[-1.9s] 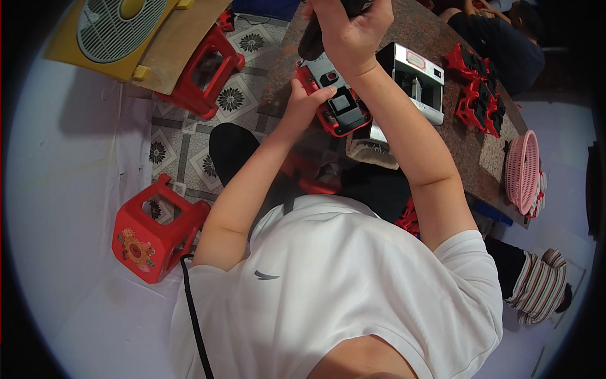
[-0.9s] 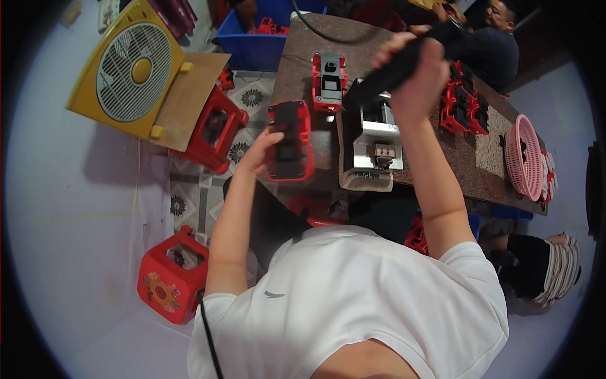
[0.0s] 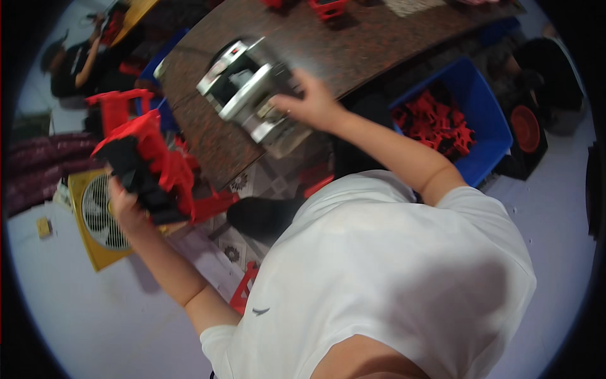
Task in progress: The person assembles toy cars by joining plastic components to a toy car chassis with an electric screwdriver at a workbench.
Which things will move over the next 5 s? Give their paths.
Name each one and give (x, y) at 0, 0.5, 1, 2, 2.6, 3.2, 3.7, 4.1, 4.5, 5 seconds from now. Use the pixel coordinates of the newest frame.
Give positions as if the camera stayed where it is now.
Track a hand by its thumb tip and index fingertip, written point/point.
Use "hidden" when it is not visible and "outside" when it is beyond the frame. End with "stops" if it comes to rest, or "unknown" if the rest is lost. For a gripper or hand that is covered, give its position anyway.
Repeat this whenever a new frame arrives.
black electric screwdriver: (286, 83) (287, 99) (290, 79) (323, 16) outside outside (282, 41) (231, 54) (209, 70) (200, 77)
white screw feeder machine: (251, 93) (243, 96) (246, 96) (225, 86) stops
red and black toy car chassis: (147, 171) (443, 88) hidden hidden hidden hidden hidden hidden hidden hidden
red and black toy car chassis: (121, 112) (425, 41) hidden hidden hidden hidden hidden hidden hidden hidden
red and black toy car chassis: hidden hidden (281, 11) (281, 11) (286, 22) (206, 183) (152, 190) (175, 149) (197, 157) (198, 172)
red and black toy car chassis: hidden hidden outside outside outside (194, 150) (159, 187) (171, 126) (156, 135) (156, 135)
left hand: (136, 180)/(123, 150) (448, 112)/(437, 64) (242, 119)/(218, 115) (329, 28)/(315, 7) (334, 26)/(322, 19) (220, 166)/(205, 157) (182, 176)/(173, 174) (209, 130)/(194, 126) (228, 138)/(207, 131) (217, 139)/(208, 131)
right hand: (272, 102)/(277, 84) (286, 111)/(288, 95) (271, 87)/(279, 75) (301, 35)/outside outside outside (252, 47)/(250, 18) (209, 68)/(207, 39) (191, 85)/(198, 59) (183, 101)/(186, 70)

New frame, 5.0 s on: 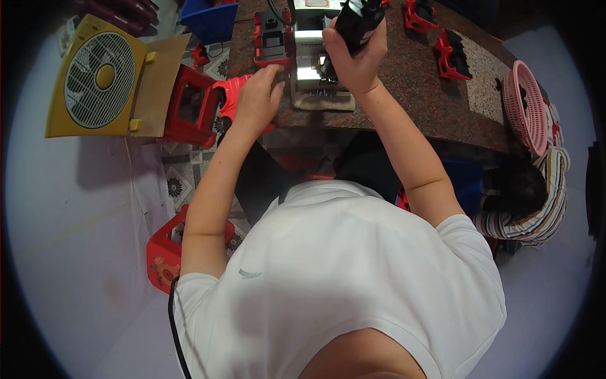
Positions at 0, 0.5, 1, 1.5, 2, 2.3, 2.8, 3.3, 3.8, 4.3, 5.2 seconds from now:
black electric screwdriver: (351, 33) (349, 24) (348, 26) (349, 27) (350, 25) (349, 24) (349, 27) (348, 33) (330, 47) (321, 48) (351, 37)
red and black toy car chassis: (241, 99) (242, 105) (249, 101) (258, 101) (253, 96) (268, 82) (271, 90) (266, 94) (270, 93) stops
left hand: (282, 83)/(280, 69) (239, 59)/(219, 49) (218, 114)/(225, 119) (240, 117)/(243, 113) (258, 122)/(252, 115) (298, 108)/(286, 86) (271, 74)/(246, 67) (255, 75)/(236, 72) (258, 76)/(242, 71) stops
right hand: (316, 33)/(344, 14) (323, 24)/(343, 11) (328, 14)/(347, 4) (332, 15)/(350, 5) (332, 11)/(351, 2) (328, 12)/(348, 3) (320, 22)/(340, 2) (330, 19)/(349, 6) (329, 4)/outside (300, 43)/(310, 18) (334, 20)/(345, 7)

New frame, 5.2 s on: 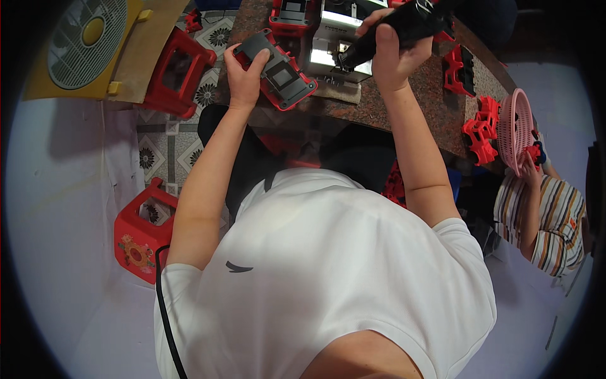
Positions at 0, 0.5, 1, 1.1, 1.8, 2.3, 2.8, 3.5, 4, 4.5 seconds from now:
black electric screwdriver: (393, 33) (351, 44) (330, 47) (315, 44) (377, 20) outside outside (383, 24) outside outside
right hand: (383, 11)/(393, 1) (350, 38)/outside (277, 79)/(293, 24) (272, 74)/(290, 25) outside outside outside (370, 12)/(379, 1) outside outside

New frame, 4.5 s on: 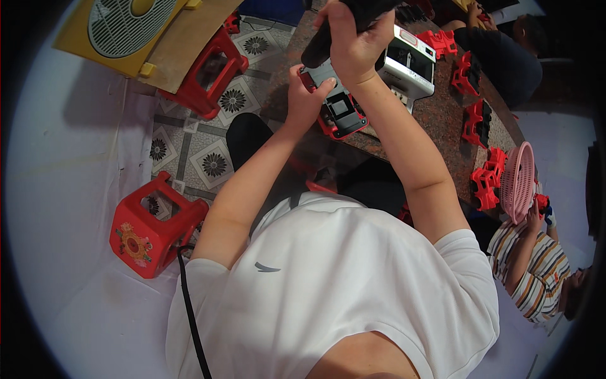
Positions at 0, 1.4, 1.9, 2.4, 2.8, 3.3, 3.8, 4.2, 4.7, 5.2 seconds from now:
black electric screwdriver: (336, 27) (454, 94) (449, 93) (454, 103) (426, 88) (435, 95) (433, 90) (417, 103) (370, 77) (452, 98)
red and black toy car chassis: (332, 99) (345, 48) stops
red and black toy car chassis: hidden (369, 68) (298, 49) (332, 96) (332, 95) (332, 98) (332, 97) (328, 95) (313, 79) (340, 99)
left hand: (333, 80)/(306, 64) (305, 55)/(312, 45) (250, 34)/(265, 29) (308, 86)/(295, 76) (312, 88)/(296, 75) (311, 87)/(296, 78) (313, 86)/(296, 77) (318, 87)/(299, 75) (316, 86)/(298, 76) (322, 88)/(304, 74)
right hand: outside (431, 86)/(450, 80) (427, 79)/(449, 74) (459, 96)/(444, 80) (385, 89)/(417, 64) (444, 79)/(444, 62) (444, 72)/(443, 60) (389, 104)/(405, 79) (324, 109)/(355, 57) (433, 87)/(450, 78)

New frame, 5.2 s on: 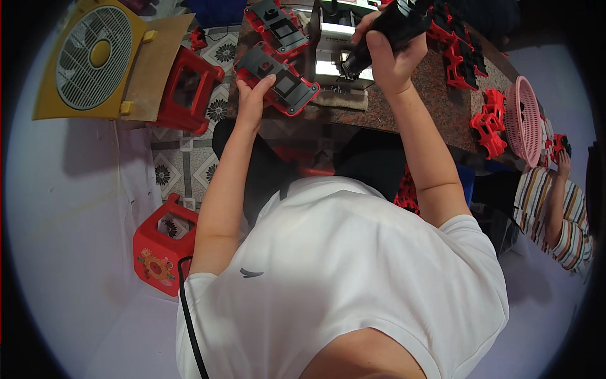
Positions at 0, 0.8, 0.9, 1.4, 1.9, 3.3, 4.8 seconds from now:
black electric screwdriver: (388, 33) (269, 5) (268, 5) outside (386, 26) (214, 0) (368, 100)
red and black toy car chassis: (277, 27) (277, 27) (277, 27) (277, 27) (277, 27) (277, 27) (501, 181)
red and black toy car chassis: (276, 80) (279, 80) (279, 79) (281, 80) (277, 80) (279, 83) (465, 206)
left hand: (273, 76)/(256, 68) (275, 77)/(255, 67) (275, 76)/(254, 67) (276, 77)/(255, 67) (273, 77)/(258, 69) (276, 74)/(255, 65) (460, 214)/(481, 179)
right hand: (360, 29)/(378, 13) outside outside outside (361, 13)/outside (171, 32)/outside (338, 117)/(339, 93)

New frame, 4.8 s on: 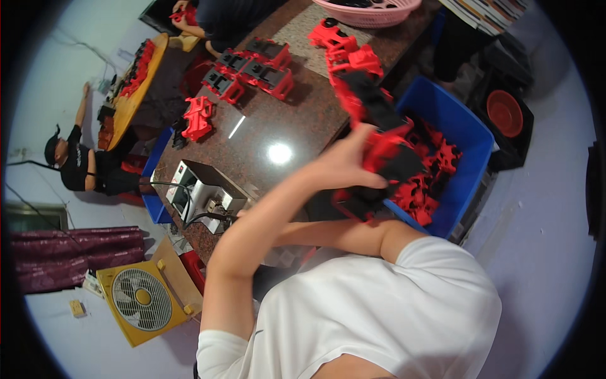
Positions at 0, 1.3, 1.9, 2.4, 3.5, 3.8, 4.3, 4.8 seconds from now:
black electric screwdriver: (230, 223) (288, 126) hidden hidden (248, 150) stops
black plastic base plate: (179, 133) (182, 126) (153, 184) (155, 256) (179, 281) (182, 262) (202, 261) (193, 272)
red toy car body shell: (198, 118) (198, 118) (199, 118) (173, 89) (207, 263) (207, 263) (214, 260) (202, 267)
left hand: (380, 187)/(370, 125) (199, 137)/(190, 133) (164, 188)/(164, 185) (166, 273)/(172, 255) (202, 287)/(205, 276) (218, 282)/(223, 274) (219, 271)/(219, 261) (202, 283)/(200, 271)
right hand: (239, 242)/(230, 226) (263, 134)/(274, 117) (212, 123)/(210, 110) (178, 112)/(178, 105) (174, 247)/(172, 241) (174, 232)/(174, 226) (194, 230)/(193, 224) (190, 232)/(192, 227)

